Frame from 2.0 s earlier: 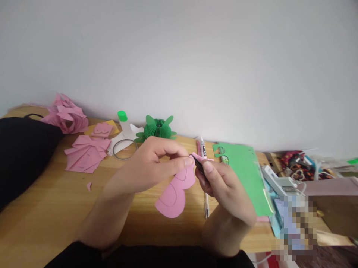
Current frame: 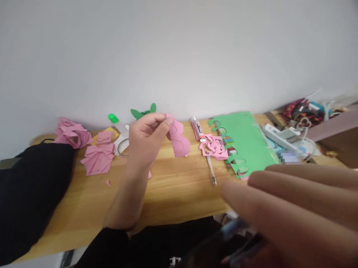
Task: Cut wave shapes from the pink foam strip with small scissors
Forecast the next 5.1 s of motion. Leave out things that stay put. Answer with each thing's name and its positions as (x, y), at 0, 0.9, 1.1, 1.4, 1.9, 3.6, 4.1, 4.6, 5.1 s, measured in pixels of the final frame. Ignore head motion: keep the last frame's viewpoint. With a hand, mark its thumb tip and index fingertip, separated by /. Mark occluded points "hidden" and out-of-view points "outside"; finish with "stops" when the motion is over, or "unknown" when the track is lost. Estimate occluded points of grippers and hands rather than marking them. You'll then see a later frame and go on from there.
pink wavy foam strip: (178, 138) (159, 122) (158, 119) (160, 117) (170, 118) (162, 114) (139, 106) (159, 114) (163, 122)
small black scissors: (229, 238) (222, 137) (205, 122) (198, 113) (207, 112) hidden (169, 130) (177, 133) (178, 133)
left hand: (172, 120)/(173, 123) (146, 116)/(142, 119) (142, 113)/(141, 118) (145, 113)/(147, 120) (165, 120)/(170, 125) (161, 115)/(163, 120) (140, 106)/(143, 117) (157, 116)/(159, 121) (167, 121)/(167, 128)
right hand: (224, 235)/(207, 190) (214, 137)/(212, 137) (191, 127)/(187, 128) (178, 119)/(180, 128) (188, 116)/(190, 124) unknown

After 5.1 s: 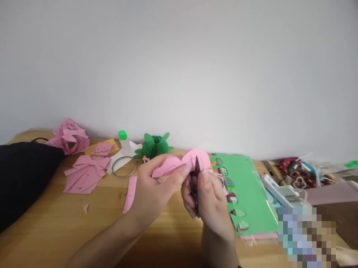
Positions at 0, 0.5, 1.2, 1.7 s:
pink wavy foam strip: (182, 163) (178, 158) stops
left hand: (187, 164)/(186, 171) (181, 159)/(177, 173) (184, 161)/(176, 175) (181, 158)/(170, 176)
right hand: (197, 168)/(189, 196) (199, 166)/(187, 185) (202, 164)/(191, 186) (202, 163)/(192, 186)

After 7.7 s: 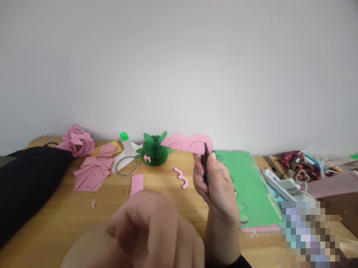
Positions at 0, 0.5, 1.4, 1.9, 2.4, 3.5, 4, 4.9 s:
pink wavy foam strip: (187, 144) (186, 144) (176, 150) (172, 151) (172, 149) (171, 149) (170, 150) (171, 145)
small black scissors: (205, 162) (203, 162) (198, 168) (194, 167) (193, 168) (193, 167) (191, 168) (189, 169)
right hand: (209, 151)/(199, 174) (208, 151)/(199, 175) (201, 159)/(194, 183) (196, 160)/(191, 183) (195, 160)/(190, 183) (195, 159)/(189, 183) (193, 160)/(188, 184) (192, 161)/(187, 185)

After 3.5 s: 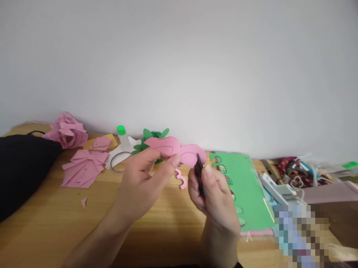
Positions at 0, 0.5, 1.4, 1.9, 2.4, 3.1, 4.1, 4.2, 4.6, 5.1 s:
pink wavy foam strip: (178, 151) (176, 153) (177, 147) (178, 146) (181, 144) (182, 143) (185, 141) (184, 142) (186, 143) (187, 143)
left hand: (176, 157)/(178, 171) (185, 159)/(190, 171) (180, 159)/(182, 169) (178, 158)/(179, 173) (179, 157)/(180, 168) (181, 157)/(183, 167) (177, 155)/(180, 164) (178, 156)/(180, 166) (180, 157)/(182, 167) (179, 156)/(184, 165)

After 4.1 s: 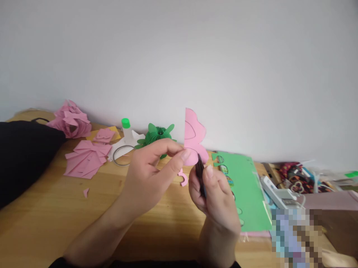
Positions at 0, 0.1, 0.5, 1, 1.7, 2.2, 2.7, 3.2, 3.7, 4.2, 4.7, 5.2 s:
pink wavy foam strip: (195, 138) (193, 139) (195, 140) (196, 140) (189, 136) (195, 138) (197, 140) (198, 140) (199, 143) (201, 146) (202, 147) (202, 151)
left hand: (186, 152)/(188, 162) (186, 153)/(188, 164) (188, 155)/(190, 165) (188, 153)/(192, 163) (180, 145)/(185, 156) (187, 151)/(190, 161) (189, 153)/(193, 164) (189, 154)/(190, 163) (188, 156)/(189, 165) (188, 158)/(185, 171) stops
right hand: (204, 165)/(195, 192) (205, 166)/(196, 192) (205, 164)/(196, 191) (205, 165)/(195, 192) (202, 167)/(195, 196) (206, 162)/(196, 189) (206, 161)/(198, 190) (205, 164)/(198, 190) (203, 166)/(200, 192) (203, 167)/(202, 194) stops

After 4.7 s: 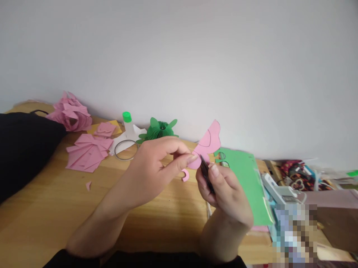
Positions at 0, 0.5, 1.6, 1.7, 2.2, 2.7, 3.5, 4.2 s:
pink wavy foam strip: (208, 144) (207, 148) (207, 154) (207, 155) (206, 158) (206, 160) (204, 164) (210, 150)
small black scissors: (206, 173) (205, 173) (203, 175) (202, 176) (201, 175) (201, 175) (200, 178) (211, 172)
left hand: (194, 155)/(189, 169) (192, 156)/(189, 171) (192, 161)/(188, 175) (192, 162)/(186, 177) (191, 165)/(185, 179) (189, 165)/(182, 178) (191, 171)/(186, 182) (200, 170)/(205, 181)
right hand: (209, 164)/(205, 192) (209, 166)/(207, 194) (206, 170)/(209, 196) (206, 171)/(209, 196) (204, 172)/(206, 196) (204, 172)/(205, 197) (202, 174)/(204, 198) (216, 164)/(206, 190)

